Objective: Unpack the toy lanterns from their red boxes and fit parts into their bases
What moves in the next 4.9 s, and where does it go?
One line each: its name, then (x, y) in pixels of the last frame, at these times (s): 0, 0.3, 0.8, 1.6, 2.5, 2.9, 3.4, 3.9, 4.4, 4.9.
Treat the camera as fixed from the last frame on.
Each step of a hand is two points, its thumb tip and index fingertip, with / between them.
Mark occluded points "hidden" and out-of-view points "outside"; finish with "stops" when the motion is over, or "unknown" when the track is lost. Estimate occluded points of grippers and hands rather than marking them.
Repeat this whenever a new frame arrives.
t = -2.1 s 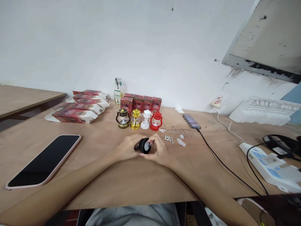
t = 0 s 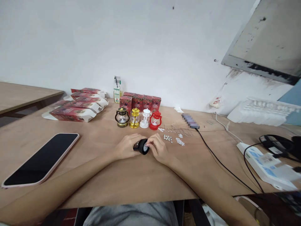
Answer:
small white battery cover: (146, 148) (146, 147) (147, 145) hidden hidden (175, 142) stops
left hand: (144, 149)/(147, 142) (145, 149)/(147, 142) (145, 149)/(147, 141) (141, 146)/(145, 136) (143, 147)/(146, 138) (145, 148)/(147, 138) (145, 151)/(148, 143) (145, 152)/(148, 143) (144, 150)/(148, 141) (144, 149)/(147, 140)
right hand: (148, 143)/(147, 146) (148, 142)/(147, 145) (147, 147)/(148, 144) (179, 136)/(176, 137) (161, 137)/(162, 143) (147, 145)/(146, 146) (145, 149)/(147, 150) (146, 149)/(148, 150) (148, 147)/(145, 149) (148, 145)/(147, 146)

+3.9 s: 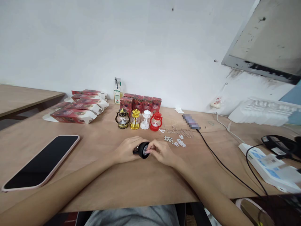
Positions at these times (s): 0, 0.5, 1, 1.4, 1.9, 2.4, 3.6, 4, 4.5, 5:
black toy lantern: (142, 149) (141, 147) (142, 146) (141, 141) (141, 142) (141, 143) (119, 124) (114, 123) (121, 128) (120, 131)
left hand: (145, 153)/(149, 145) (145, 152)/(149, 143) (145, 151)/(148, 141) (140, 145)/(144, 137) (141, 144)/(145, 136) (140, 143)/(144, 136) (123, 128)/(133, 128) (119, 131)/(126, 135) (128, 138)/(132, 141) (141, 156)/(149, 150)
right hand: (147, 151)/(148, 152) (148, 149)/(146, 151) (148, 147)/(147, 148) (147, 140)/(149, 142) (147, 137)/(147, 145) (146, 141)/(146, 145) (158, 138)/(158, 137) (160, 135)/(159, 134) (172, 129)/(171, 131) (170, 130)/(169, 131)

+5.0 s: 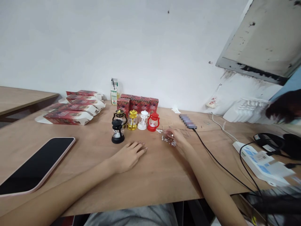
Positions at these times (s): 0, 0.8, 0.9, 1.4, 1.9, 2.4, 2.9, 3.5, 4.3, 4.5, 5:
right hand: (168, 130)/(167, 131) (167, 131)/(166, 134) (169, 131)/(168, 134) (173, 133)/(171, 137) (171, 134)/(168, 137) (175, 142)/(169, 140) (174, 143)/(170, 142) (173, 144)/(168, 138) unknown

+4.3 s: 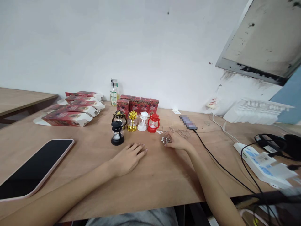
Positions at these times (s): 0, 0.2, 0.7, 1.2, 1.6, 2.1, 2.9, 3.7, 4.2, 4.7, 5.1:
black toy lantern: (117, 133) (117, 133) (117, 133) (121, 129) (107, 125) (102, 119) (110, 119) stops
red cardboard lantern box: (123, 107) (123, 107) (123, 107) (123, 107) (123, 107) (123, 107) (123, 107) (123, 107) (144, 111) (156, 131) (148, 135)
left hand: (139, 159)/(147, 152) (139, 159)/(147, 152) (139, 160)/(147, 152) (130, 133)/(132, 125) (111, 123)/(105, 115) (105, 120)/(96, 108) unknown

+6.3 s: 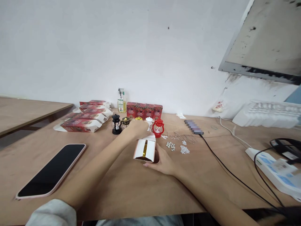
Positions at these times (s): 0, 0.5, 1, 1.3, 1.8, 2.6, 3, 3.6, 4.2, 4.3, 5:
red cardboard lantern box: (145, 149) (147, 150) (146, 150) (146, 150) (147, 150) (146, 150) (159, 137) (173, 127) (175, 127) (177, 127) (178, 131)
gold teapot-shaped toy lantern: (145, 148) (145, 141) (147, 142) (146, 140) (148, 141) (147, 127) (124, 114) (144, 141) (145, 145) stops
left hand: (153, 132)/(145, 132) (147, 133)/(149, 138) (148, 131)/(146, 134) (139, 134)/(138, 139) (145, 138)/(152, 139) (143, 119)/(147, 113) (133, 104)/(123, 102) (149, 138)/(144, 131) (163, 133)/(161, 126) (166, 135)/(165, 126) (167, 138)/(166, 128)
right hand: (145, 166)/(147, 146) (145, 162)/(148, 141) (145, 162)/(148, 142) (145, 162)/(148, 143) (145, 163)/(148, 141) (145, 164)/(147, 145) (156, 144)/(161, 135) (179, 128)/(167, 129) (177, 130)/(166, 130) (177, 130)/(168, 132) (174, 135)/(167, 139)

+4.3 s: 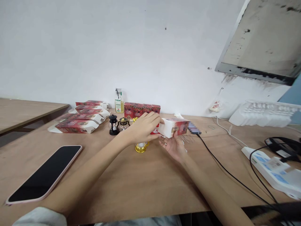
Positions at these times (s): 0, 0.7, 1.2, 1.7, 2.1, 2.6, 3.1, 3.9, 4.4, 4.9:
red cardboard lantern box: (174, 127) (175, 131) (172, 131) (174, 130) (178, 125) (177, 125) (180, 125) (180, 128) (171, 141) (162, 132)
left hand: (163, 135)/(163, 126) (164, 138)/(163, 129) (162, 140)/(159, 131) (160, 140)/(155, 132) (160, 138)/(161, 131) (158, 139)/(166, 132) (159, 137)/(167, 133) (160, 136)/(163, 134) (162, 135)/(178, 133) (151, 124)/(160, 122)
right hand: (174, 130)/(165, 132) (171, 136)/(165, 139) (168, 137)/(162, 133) (168, 136)/(166, 133) (182, 127)/(175, 128) (184, 127)/(171, 127) (184, 129)/(174, 126) (183, 131)/(176, 130) unknown

